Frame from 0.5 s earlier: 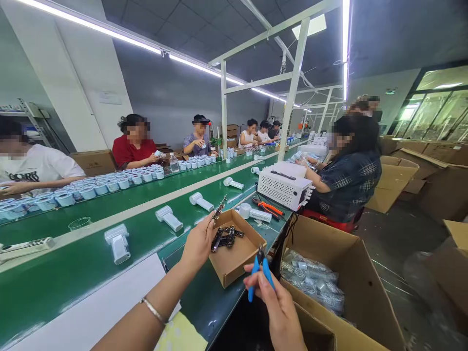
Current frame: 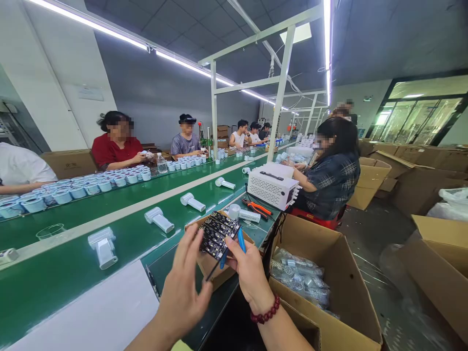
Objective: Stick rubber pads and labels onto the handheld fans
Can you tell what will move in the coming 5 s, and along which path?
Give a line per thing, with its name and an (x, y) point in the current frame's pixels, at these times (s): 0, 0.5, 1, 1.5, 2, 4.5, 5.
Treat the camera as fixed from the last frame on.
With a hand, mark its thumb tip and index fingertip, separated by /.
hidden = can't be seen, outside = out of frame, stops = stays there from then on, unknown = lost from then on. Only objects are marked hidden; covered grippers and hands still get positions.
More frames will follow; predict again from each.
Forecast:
blue-handled cutters: (233, 248) (228, 252) (229, 258) (228, 257) (231, 253) (190, 279) (193, 286)
black circuit board panel: (218, 235) (207, 246) (207, 242) (208, 244) (216, 241) hidden hidden
left hand: (202, 269)/(205, 231) (208, 229)/(195, 218) (206, 227)/(196, 216) (206, 230)/(199, 221) (212, 230)/(213, 233) unknown
right hand: (225, 235)/(220, 239) (219, 242)/(218, 250) (229, 244)/(223, 275) (234, 245)/(225, 275) (239, 234)/(236, 258) (190, 290)/(198, 282) outside

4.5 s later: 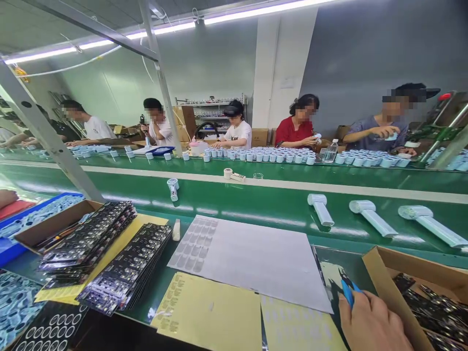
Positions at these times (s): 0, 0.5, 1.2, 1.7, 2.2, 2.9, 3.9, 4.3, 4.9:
blue-handled cutters: (348, 290) (350, 300) stops
light blue handheld fan: (173, 188) (173, 186) (183, 174) (168, 256) (169, 276) (165, 278) (157, 294) (160, 285) (187, 266)
small grey rubber pad: hidden hidden hidden (202, 252) (166, 297) (163, 300) hidden hidden hidden
small clear label: hidden hidden hidden hidden hidden hidden (177, 321) (175, 309) (178, 295)
right hand: (343, 299)/(349, 300) (236, 244)/(236, 232) (218, 224)/(218, 215) (196, 251)/(212, 233) (165, 306)/(184, 273) (161, 307)/(189, 258) (185, 325)/(179, 326) (178, 307)/(180, 313) (182, 291)/(180, 297)

